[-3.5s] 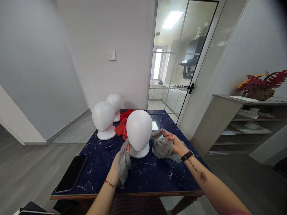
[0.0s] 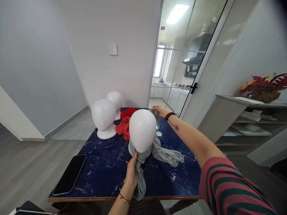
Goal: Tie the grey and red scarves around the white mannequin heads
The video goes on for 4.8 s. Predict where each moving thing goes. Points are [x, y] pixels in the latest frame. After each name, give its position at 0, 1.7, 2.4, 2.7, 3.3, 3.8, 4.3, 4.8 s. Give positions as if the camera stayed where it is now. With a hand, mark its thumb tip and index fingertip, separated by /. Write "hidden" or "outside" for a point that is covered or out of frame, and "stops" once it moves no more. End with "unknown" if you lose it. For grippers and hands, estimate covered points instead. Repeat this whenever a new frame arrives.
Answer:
grey scarf: [150, 152] [149, 172] [136, 152] [137, 155] [141, 163] [141, 173] stops
left hand: [138, 154]/[138, 153] [147, 166]/[147, 167] [139, 159]/[142, 158] [144, 163]/[138, 156] [143, 172]/[138, 166] [135, 173]/[139, 170] [139, 171]/[143, 178] [139, 171]/[144, 173]
right hand: [152, 108]/[152, 107] [167, 197]/[156, 198] [126, 106]/[124, 115] unknown

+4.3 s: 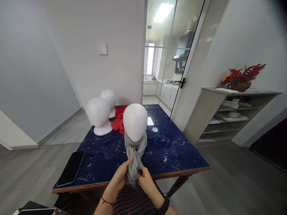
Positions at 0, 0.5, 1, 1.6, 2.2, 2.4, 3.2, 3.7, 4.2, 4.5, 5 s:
grey scarf: [135, 156] [136, 156] [136, 154] [135, 154] [134, 154] [135, 154] [135, 149] [135, 149] [136, 146] [135, 146] [132, 144]
left hand: [134, 156]/[138, 162] [134, 155]/[139, 157] [131, 157]/[129, 154] [126, 146]/[128, 148] [126, 150]/[125, 152] [133, 150]/[133, 151] [133, 150]/[132, 151] [134, 151]/[132, 150] [136, 150]/[134, 147] [135, 148]/[133, 146] [123, 155]/[122, 157]
right hand: [132, 170]/[130, 167] [142, 163]/[138, 162] [143, 170]/[139, 168] [136, 178]/[136, 181] [133, 170]/[130, 171] [136, 170]/[134, 169] [137, 149]/[135, 148] [140, 141]/[138, 141] [146, 146]/[149, 142] [138, 147]/[139, 145] [149, 133]/[149, 132]

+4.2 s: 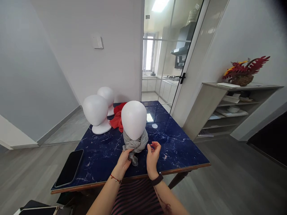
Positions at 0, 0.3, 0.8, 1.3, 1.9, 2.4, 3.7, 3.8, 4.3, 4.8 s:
grey scarf: [135, 145] [133, 145] [131, 143] [133, 148] [135, 148] [136, 150] [158, 113] [156, 111] stops
white mannequin head: [134, 121] [134, 121] [134, 121] [134, 121] [134, 121] [133, 120] [158, 94] stops
left hand: [135, 148]/[133, 145] [133, 146]/[132, 144] [121, 154]/[121, 155] [137, 158]/[138, 155] [134, 155]/[133, 153] [124, 143]/[126, 139] [143, 128]/[146, 130] [143, 128]/[146, 131] stops
right hand: [145, 144]/[148, 140] [137, 145]/[137, 144] [147, 130]/[148, 130] [142, 170]/[135, 167] [138, 151]/[139, 151] [147, 135]/[145, 133] [164, 105]/[163, 107] [164, 104]/[162, 105] [161, 104]/[162, 104] unknown

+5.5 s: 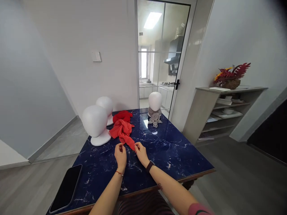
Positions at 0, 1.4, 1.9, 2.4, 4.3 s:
white mannequin head: [96, 123] hidden [96, 133] [124, 133] hidden
bright coral-red scarf: [122, 131] [122, 131] [123, 131] [140, 135] [173, 151]
right hand: [136, 146]/[134, 146] [132, 149]/[129, 149] [129, 149]/[127, 147] [142, 137]/[138, 137] [162, 156]/[159, 151]

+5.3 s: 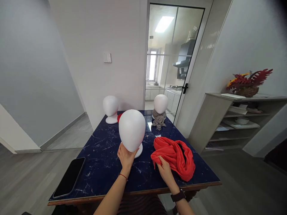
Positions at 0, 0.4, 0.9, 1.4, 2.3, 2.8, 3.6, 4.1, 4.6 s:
bright coral-red scarf: [174, 156] [174, 156] [174, 156] [174, 155] [173, 157] [171, 156] [169, 157] [151, 150] [148, 158]
left hand: [137, 148]/[125, 141] [137, 146]/[125, 141] [137, 147]/[125, 141] [136, 150]/[120, 143] [151, 162]/[152, 159] [145, 159]/[148, 159] [139, 162]/[139, 160] [90, 160]/[88, 159] [96, 166]/[85, 165]
right hand: [157, 159]/[155, 160] [157, 159]/[155, 161] [157, 160]/[154, 160] [158, 160]/[155, 159] [152, 168]/[148, 166] [156, 164]/[152, 156] [159, 161]/[154, 157] [197, 137]/[198, 137] [180, 152]/[187, 145]

